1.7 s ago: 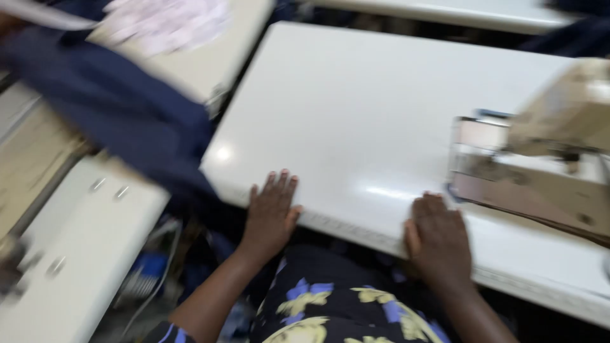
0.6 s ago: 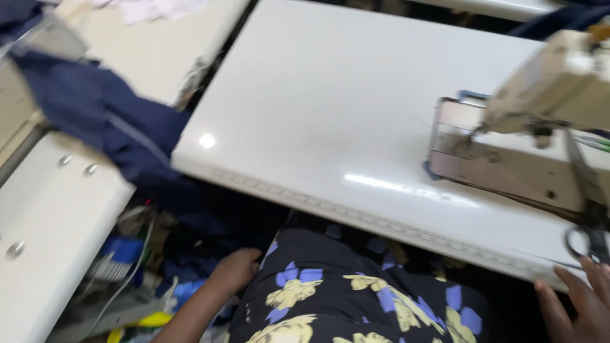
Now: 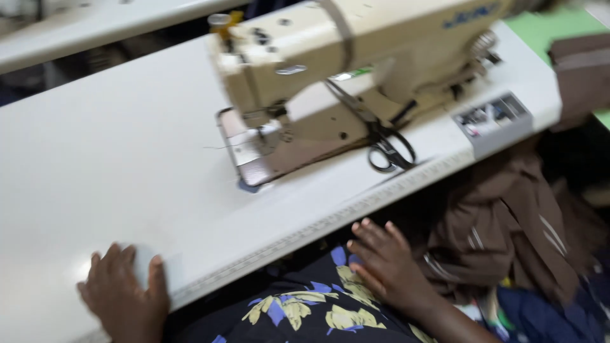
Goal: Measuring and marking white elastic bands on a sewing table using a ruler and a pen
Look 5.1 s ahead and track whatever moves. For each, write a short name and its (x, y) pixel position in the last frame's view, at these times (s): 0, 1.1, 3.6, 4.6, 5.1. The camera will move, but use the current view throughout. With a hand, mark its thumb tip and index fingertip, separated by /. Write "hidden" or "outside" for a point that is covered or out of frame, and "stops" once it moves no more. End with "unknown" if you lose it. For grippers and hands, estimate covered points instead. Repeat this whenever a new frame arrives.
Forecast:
clear plastic bag of white elastic bands: hidden hidden (128, 262) (151, 272) (218, 238)
left hand: (157, 259)/(133, 249) (166, 273)/(139, 255) (105, 314)/(88, 288) (100, 320)/(97, 312) (100, 297)/(116, 285)
right hand: (354, 268)/(348, 245) (395, 251)/(391, 239) outside (265, 249)/(253, 244) (314, 193)/(322, 185)

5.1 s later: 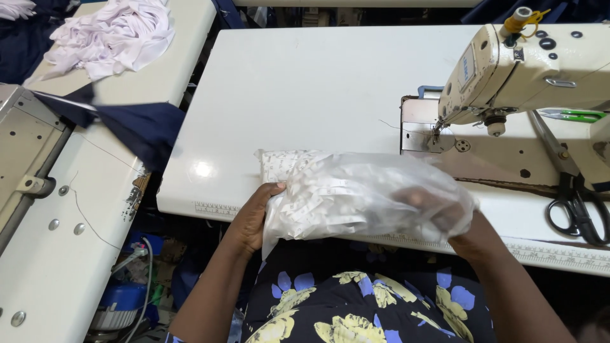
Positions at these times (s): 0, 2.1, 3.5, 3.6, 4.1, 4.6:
clear plastic bag of white elastic bands: (357, 197) (360, 192) (360, 192) (360, 192) (360, 192) (342, 173)
right hand: (443, 212)/(456, 209) (475, 196)/(477, 179) (486, 189)/(494, 184) (488, 189)/(497, 183) (490, 193)/(496, 182) (391, 193)/(383, 178)

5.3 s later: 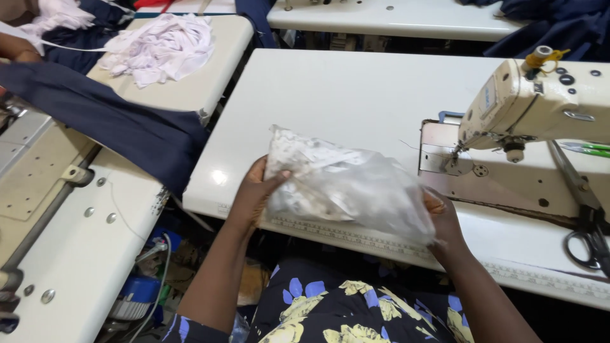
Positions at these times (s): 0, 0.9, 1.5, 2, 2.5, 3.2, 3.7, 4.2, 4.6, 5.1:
clear plastic bag of white elastic bands: (343, 186) (304, 180) (329, 192) (390, 187) (337, 184) (341, 183) (337, 181) (330, 175) (331, 170) (326, 167)
left hand: (290, 172)/(281, 153) (272, 166)/(267, 157) (280, 165)/(278, 160) (320, 177)/(319, 175) (292, 153)/(295, 158) (280, 155)/(286, 156) (280, 157)/(275, 149) (312, 219)/(306, 172) (306, 212)/(306, 167) (299, 209)/(301, 166)
right hand: (401, 198)/(402, 186) (430, 205)/(431, 186) (361, 195)/(356, 185) (410, 190)/(404, 186) (438, 197)/(434, 193) (447, 199)/(446, 195) (466, 200)/(473, 184) (425, 198)/(425, 185) (443, 200)/(445, 189) (443, 211)/(441, 201)

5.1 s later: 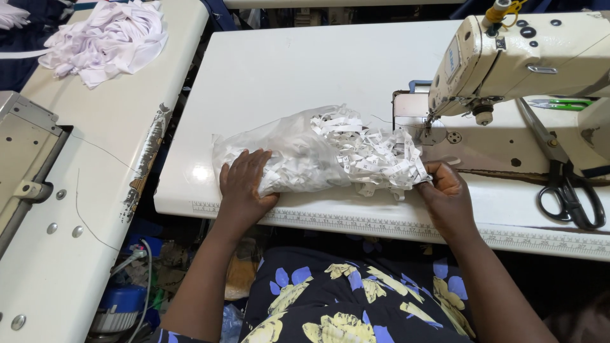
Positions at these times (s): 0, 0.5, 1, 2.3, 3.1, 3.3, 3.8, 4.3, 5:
clear plastic bag of white elastic bands: (295, 152) (290, 155) (280, 157) (226, 155) (249, 161) stops
long white elastic strip: hidden hidden hidden (501, 169) (437, 221) (428, 210) (419, 203) (432, 173) (437, 148)
left hand: (273, 199)/(270, 154) (274, 199)/(270, 155) (271, 201)/(267, 155) (317, 142)/(319, 131) (388, 199)/(405, 171) (426, 222)/(441, 204) (352, 155)/(361, 134) (276, 93)/(284, 80) (238, 7)/(244, 4)
right hand: (416, 184)/(413, 173) (430, 166)/(418, 145) (350, 125)/(350, 123) outside (468, 249)/(476, 227) (431, 223)/(430, 217) (504, 249)/(496, 237) (576, 251)/(574, 243) outside

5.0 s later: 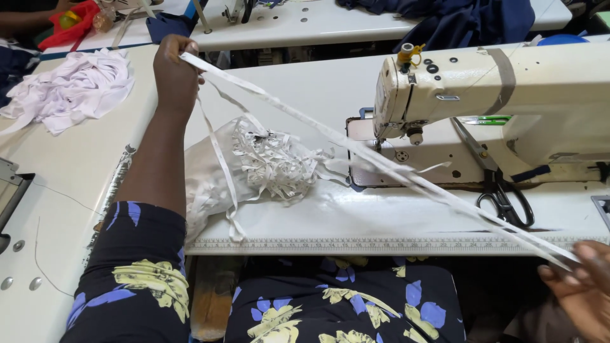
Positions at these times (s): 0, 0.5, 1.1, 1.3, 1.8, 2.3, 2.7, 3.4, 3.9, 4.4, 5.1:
long white elastic strip: (376, 160) (415, 196) (400, 222) (399, 231) (397, 225) (390, 240) (386, 227) (368, 168) (376, 151) (387, 196) (417, 207)
left hand: (189, 50)/(195, 48) (207, 100)/(200, 81) (387, 211)/(390, 213) (399, 226)/(402, 206) (406, 231)/(408, 216) (394, 226)/(400, 220) (395, 234)/(396, 219) (247, 120)/(256, 128) (164, 90)/(169, 88) (238, 131)/(237, 107) (263, 205)/(258, 187)
right hand: (586, 250)/(589, 256) outside (439, 216)/(438, 201) (428, 225)/(422, 210) (413, 218)/(404, 206) (408, 219)/(395, 213) (420, 204)/(408, 195) (522, 200)/(526, 191) (551, 214)/(564, 198) (433, 213)/(437, 194) (365, 213)/(362, 200)

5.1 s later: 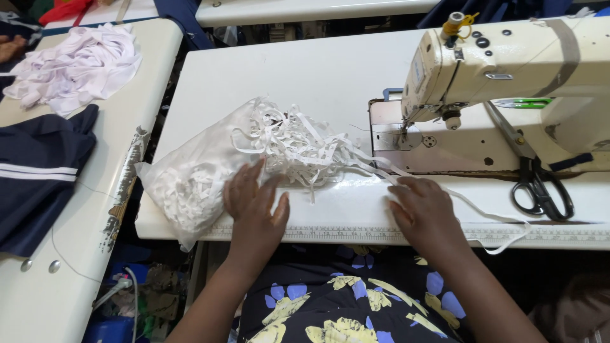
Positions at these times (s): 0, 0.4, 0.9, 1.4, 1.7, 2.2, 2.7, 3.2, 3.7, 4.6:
clear plastic bag of white elastic bands: (205, 173) (205, 154) (207, 145) stops
small grey table drawer: hidden hidden hidden (174, 261) (173, 270) (180, 272) stops
green and yellow packet: hidden hidden hidden (183, 253) (183, 253) (197, 244) (190, 251) (182, 259) (179, 251) (169, 248)
left hand: (285, 196)/(280, 177) (268, 174)/(232, 149) (166, 227)/(136, 230) (133, 264)/(160, 254) (145, 280)/(152, 281) (186, 259)/(180, 258) (184, 254)/(178, 261) (166, 257)/(158, 266) (174, 267)/(169, 274) (162, 267)/(160, 270)
right hand: (393, 205)/(389, 191) (375, 216)/(381, 185) (360, 247)/(360, 213) (356, 243)/(357, 211) stops

